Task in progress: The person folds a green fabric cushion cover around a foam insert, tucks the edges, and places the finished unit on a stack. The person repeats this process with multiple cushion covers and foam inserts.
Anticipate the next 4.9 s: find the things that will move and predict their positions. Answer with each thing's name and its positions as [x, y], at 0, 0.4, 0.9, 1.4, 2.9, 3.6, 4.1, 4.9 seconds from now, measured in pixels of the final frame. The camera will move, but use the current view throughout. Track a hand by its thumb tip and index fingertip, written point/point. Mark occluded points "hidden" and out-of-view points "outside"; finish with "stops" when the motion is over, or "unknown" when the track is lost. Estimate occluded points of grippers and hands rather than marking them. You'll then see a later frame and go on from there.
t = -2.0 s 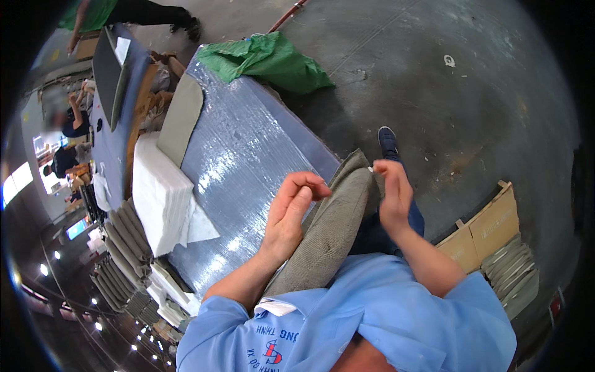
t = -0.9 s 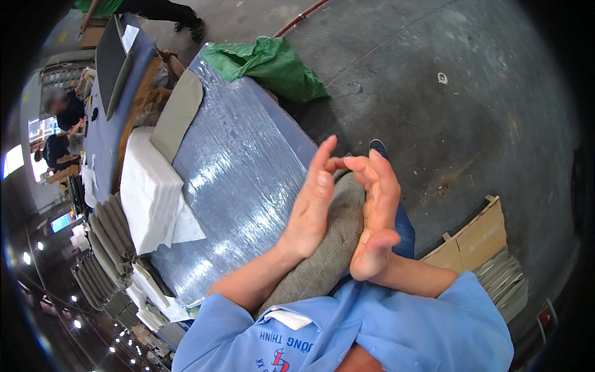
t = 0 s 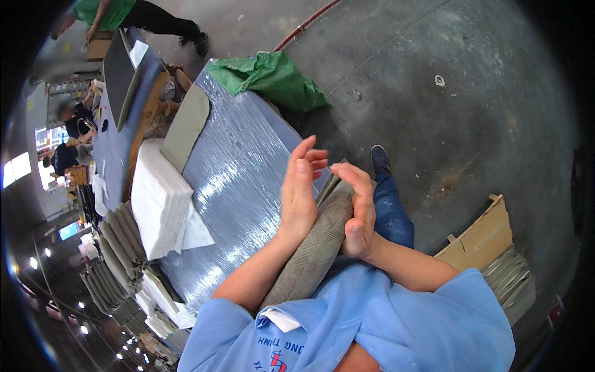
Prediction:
olive green fabric cushion: [318, 244] [319, 230] [330, 220] [328, 231] [340, 240] [365, 252] [368, 229] [309, 269]
left hand: [307, 164]/[314, 140] [329, 253]/[308, 201] [331, 249]/[316, 201] [335, 259]/[319, 210] [343, 172]/[336, 157] [365, 162]/[356, 164] [353, 175]/[346, 167] [293, 261]/[296, 248]
right hand: [358, 224]/[343, 171] [342, 229]/[323, 198] [353, 214]/[328, 195] [345, 249]/[325, 207] [371, 174]/[367, 183] [362, 182]/[368, 187] [369, 176]/[376, 180] [312, 318]/[274, 296]

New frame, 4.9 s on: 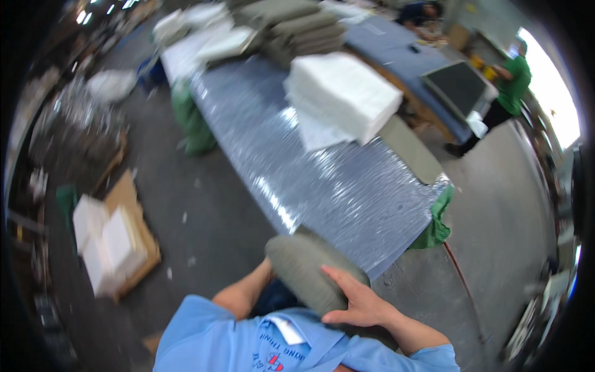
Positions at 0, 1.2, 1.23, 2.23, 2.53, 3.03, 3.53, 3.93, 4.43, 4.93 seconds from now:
olive green fabric cushion: [316, 277] [359, 280] [358, 280] [337, 301] [335, 302] [329, 302] [328, 307] [328, 310] [342, 304] [361, 287]
left hand: [291, 242]/[297, 243] [304, 280]/[307, 274] [304, 280]/[307, 274] [302, 296]/[306, 292] [302, 299]/[307, 293] [301, 297]/[307, 289] [297, 295]/[304, 287] [295, 291]/[303, 283] [294, 286]/[302, 279] [295, 290]/[308, 286]
right hand: [325, 312]/[328, 265] [343, 307]/[333, 283] [327, 289]/[322, 272] [294, 276]/[296, 271] [295, 278]/[295, 273] [295, 280]/[294, 275] [294, 288]/[294, 282] [295, 290]/[299, 286] [297, 288]/[301, 280] [300, 280]/[303, 277]

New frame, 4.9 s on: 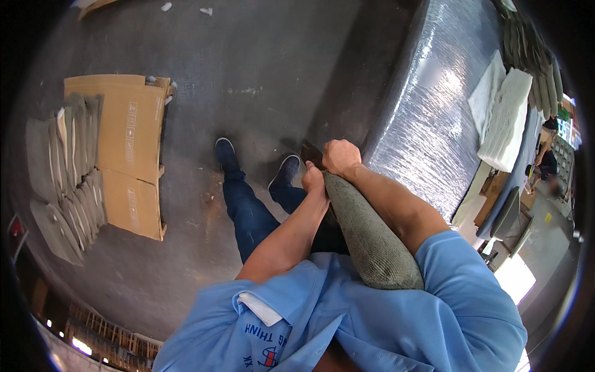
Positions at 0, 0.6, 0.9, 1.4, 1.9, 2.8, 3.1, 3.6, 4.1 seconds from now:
olive green fabric cushion: [372, 237] [368, 244] [353, 247] [331, 235] [335, 236] [332, 232] [337, 232] stops
left hand: [308, 158]/[320, 168] [304, 161]/[313, 175] [304, 155]/[310, 168] [351, 153]/[354, 156] [367, 180]/[364, 166] [376, 167]/[372, 161] [382, 170]/[380, 163] [379, 174]/[373, 161] [374, 181]/[368, 171]
right hand: [327, 156]/[330, 155] [326, 155]/[327, 155] [324, 153]/[324, 151] [335, 135]/[338, 138] [380, 177]/[380, 171] [383, 193]/[381, 192] [384, 198]/[382, 196] [382, 210]/[383, 206] [383, 213]/[377, 210]

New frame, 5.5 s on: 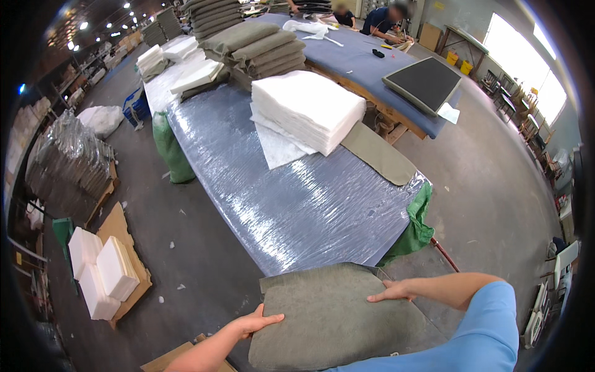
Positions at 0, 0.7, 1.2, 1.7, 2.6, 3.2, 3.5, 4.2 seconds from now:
olive green fabric cushion: [333, 316] [334, 321] [319, 312] [309, 302] [325, 313] [339, 311] [336, 319] [335, 326]
left hand: [284, 316]/[263, 304] [285, 294]/[278, 306] [254, 305]/[272, 303] [278, 289]/[280, 280] [307, 258]/[304, 262] [303, 266]/[299, 263] [305, 265]/[299, 266] [308, 263]/[300, 270]
right hand: [365, 299]/[383, 285] [354, 283]/[373, 287] [342, 325]/[329, 293] [332, 310]/[333, 271] [370, 337]/[372, 324] [387, 335]/[390, 334] [328, 268]/[328, 252] [321, 255]/[326, 253]

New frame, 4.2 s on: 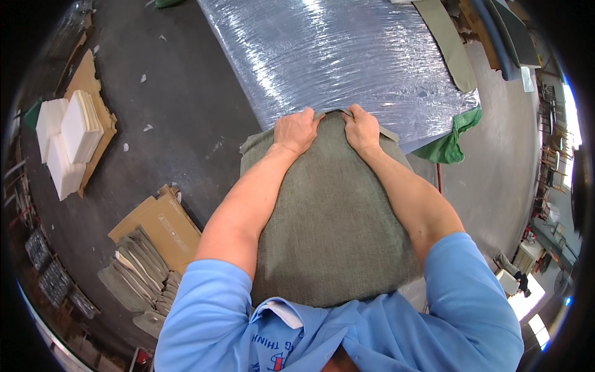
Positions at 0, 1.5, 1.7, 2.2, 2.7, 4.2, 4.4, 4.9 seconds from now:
olive green fabric cushion: [331, 216] [341, 211] [337, 211] [325, 190] [390, 193] [436, 206] [429, 204] [380, 211]
left hand: [324, 118]/[309, 123] [263, 211]/[241, 195] [263, 191]/[241, 188] [243, 137]/[238, 146] [153, 196]/[194, 173] [436, 234]/[436, 189] [427, 247]/[426, 183] [398, 183]/[379, 166]
right hand: [343, 114]/[348, 114] [403, 213]/[409, 204] [391, 190]/[395, 191] [391, 130]/[379, 141] [492, 174]/[449, 158] [470, 211]/[444, 187] [467, 217]/[435, 195] [441, 202]/[412, 196]

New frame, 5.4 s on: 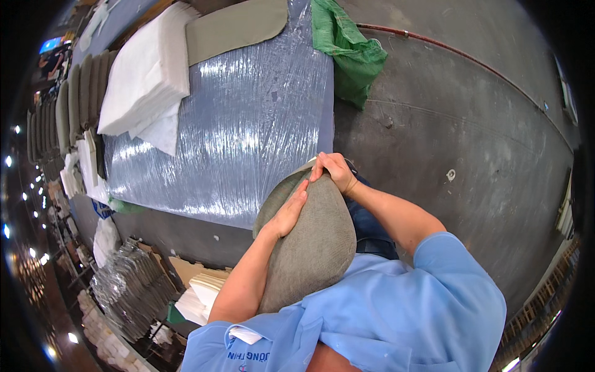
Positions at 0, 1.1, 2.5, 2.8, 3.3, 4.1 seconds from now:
olive green fabric cushion: [310, 240] [340, 233] [331, 227] [272, 254] [281, 252] [257, 266]
left hand: [304, 191]/[305, 180] [299, 168]/[294, 167] [289, 167]/[284, 172] [271, 220]/[278, 189] [300, 267]/[266, 223] [217, 294]/[239, 282]
right hand: [320, 153]/[317, 176] [300, 161]/[303, 167] [287, 156]/[290, 157] [316, 213]/[295, 204] [294, 231]/[283, 214] [316, 161]/[298, 177]

